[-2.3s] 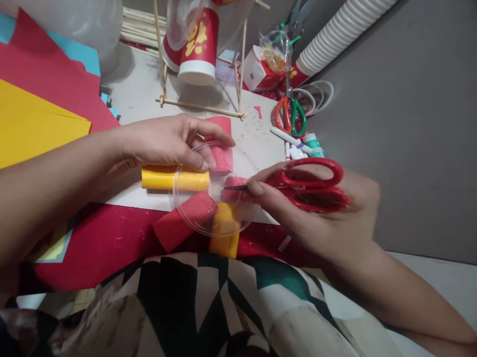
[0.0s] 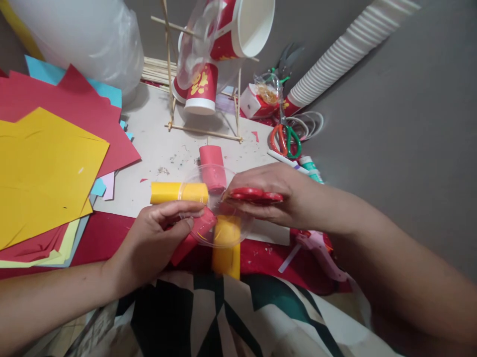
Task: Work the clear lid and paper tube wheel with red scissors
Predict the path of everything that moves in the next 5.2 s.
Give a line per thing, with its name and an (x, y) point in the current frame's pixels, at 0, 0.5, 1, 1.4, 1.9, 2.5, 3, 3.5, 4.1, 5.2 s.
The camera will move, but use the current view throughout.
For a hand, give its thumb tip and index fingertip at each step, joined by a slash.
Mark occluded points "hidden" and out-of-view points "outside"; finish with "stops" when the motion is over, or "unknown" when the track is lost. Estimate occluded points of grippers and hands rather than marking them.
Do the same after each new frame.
red-handled scissors: (247, 195) (261, 190) (296, 191) (290, 192) (283, 196) (273, 200) (267, 200) (258, 190) (254, 195) (256, 204)
left hand: (201, 218)/(207, 211) (200, 221)/(207, 212) (207, 214)/(207, 207) (174, 226)/(180, 203) (215, 187)/(212, 135) (222, 192)/(232, 142) (225, 189)/(235, 152) (219, 190)/(235, 158) (215, 189)/(235, 161) (219, 193)/(233, 167)
right hand: (229, 205)/(236, 212) (238, 191)/(239, 205) (263, 189)/(264, 202) (257, 192)/(260, 204) (253, 196)/(255, 203) (251, 198)/(252, 209) (245, 205)/(245, 210) (237, 195)/(245, 208) (233, 203)/(235, 208) (233, 203)/(236, 212)

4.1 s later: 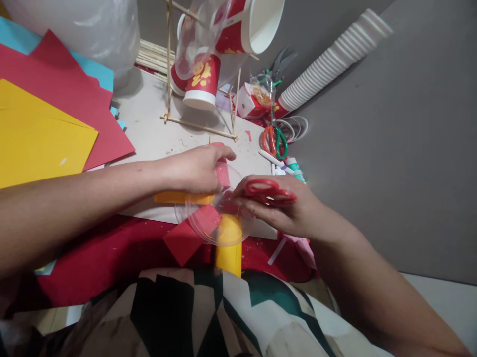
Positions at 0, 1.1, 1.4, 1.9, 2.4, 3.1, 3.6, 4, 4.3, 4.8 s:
red-handled scissors: (258, 193) (259, 202) (257, 204) (252, 187) (270, 196) (273, 203) (270, 201) (259, 209) (265, 194) (262, 191)
left hand: (216, 186)/(233, 158) (219, 190)/(232, 164) (220, 190)/(232, 165) (217, 190)/(234, 171) (223, 190)/(234, 169) (222, 191)/(234, 168) (222, 191)/(233, 168) (217, 191)/(232, 170) stops
right hand: (236, 201)/(239, 206) (236, 201)/(239, 210) (235, 204)/(235, 211) (233, 201)/(241, 211) (243, 197)/(246, 198) (250, 193)/(251, 207) (245, 193)/(248, 208) (237, 211)/(252, 218) (239, 192)/(247, 206) (235, 202)/(245, 210)

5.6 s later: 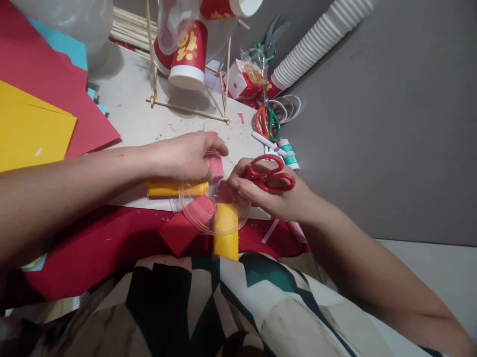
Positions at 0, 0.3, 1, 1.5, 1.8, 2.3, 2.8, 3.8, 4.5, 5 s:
red-handled scissors: (258, 178) (250, 186) (271, 182) (266, 184) (260, 178) (252, 186) (254, 181) (254, 178) (259, 177) (257, 174)
left hand: (210, 176)/(224, 158) (210, 177)/(224, 156) (218, 183)/(227, 154) stops
right hand: (230, 182)/(238, 189) (224, 191)/(236, 197) (249, 182)/(248, 186) (243, 185)/(248, 194) (239, 182)/(247, 194) (233, 194)/(245, 201) (232, 187)/(242, 194) (232, 187)/(246, 195) (236, 181)/(240, 193) (230, 181)/(244, 192)

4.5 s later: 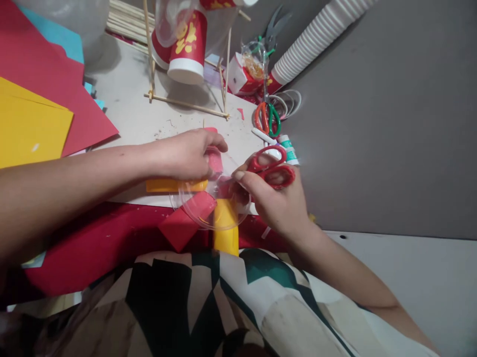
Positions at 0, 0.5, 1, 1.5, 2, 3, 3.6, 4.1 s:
red-handled scissors: (259, 172) (258, 169) (252, 170) (257, 174) (258, 160) (258, 170) (256, 160) (249, 165)
right hand: (237, 176)/(240, 188) (230, 176)/(245, 187) (230, 177)/(245, 187) (233, 183)/(248, 191) (232, 166)/(244, 177) (236, 171)/(245, 185) (228, 175)/(240, 179) (228, 185)/(247, 191)

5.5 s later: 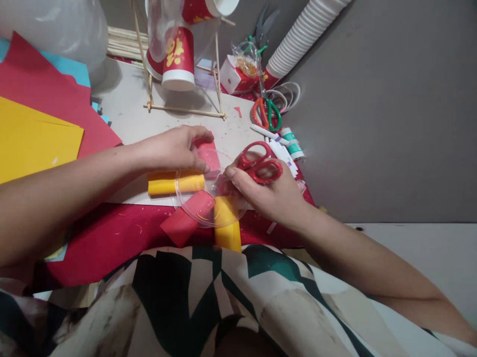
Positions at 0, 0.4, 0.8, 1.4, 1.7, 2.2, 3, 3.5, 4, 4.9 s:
red-handled scissors: (250, 169) (242, 172) (245, 166) (235, 159) (243, 159) (239, 164) (267, 170) (285, 147) (269, 133) (269, 131)
clear lid wheel with red and yellow paper tubes: (212, 186) (213, 187) (213, 187) (213, 187) (213, 187) (213, 188) (209, 189) (209, 177) (211, 173) (214, 161)
left hand: (208, 170)/(214, 146) (206, 171)/(218, 147) (206, 172)/(217, 151) (204, 172)/(217, 155) (204, 171)/(217, 154) (204, 172)/(218, 157) (202, 168)/(215, 150) (220, 148)/(213, 132) (222, 146)/(214, 125) (208, 145)/(205, 123)
right hand: (227, 170)/(239, 185) (225, 189)/(233, 193) (225, 168)/(239, 185) (217, 178)/(234, 181) (223, 166)/(239, 181) (219, 176)/(238, 186) (245, 172)/(239, 189) (292, 125)/(243, 160) (271, 114)/(256, 140) (263, 126)/(252, 144)

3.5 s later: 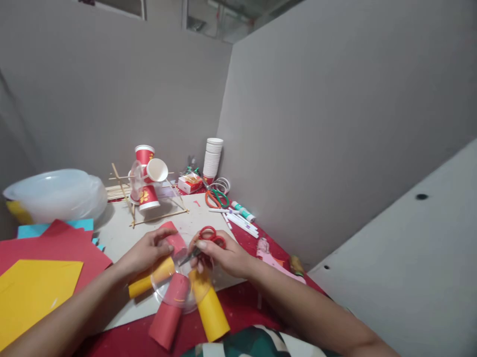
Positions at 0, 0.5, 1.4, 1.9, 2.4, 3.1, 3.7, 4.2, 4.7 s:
red-handled scissors: (203, 245) (202, 234) (204, 230) (204, 238) (198, 240) (188, 240) (194, 244) (193, 237) (201, 233)
clear lid wheel with red and yellow paper tubes: (183, 272) (182, 268) (186, 255) (186, 258) (189, 259) (189, 260) (188, 260) (184, 262) (191, 256)
right hand: (192, 240)/(191, 255) (195, 227)/(200, 238) (198, 231)/(201, 239) (193, 238)/(201, 249) (189, 242)/(197, 252) (184, 254)/(192, 256) (185, 246)/(196, 254) (186, 241)/(194, 251) (192, 236)/(202, 247)

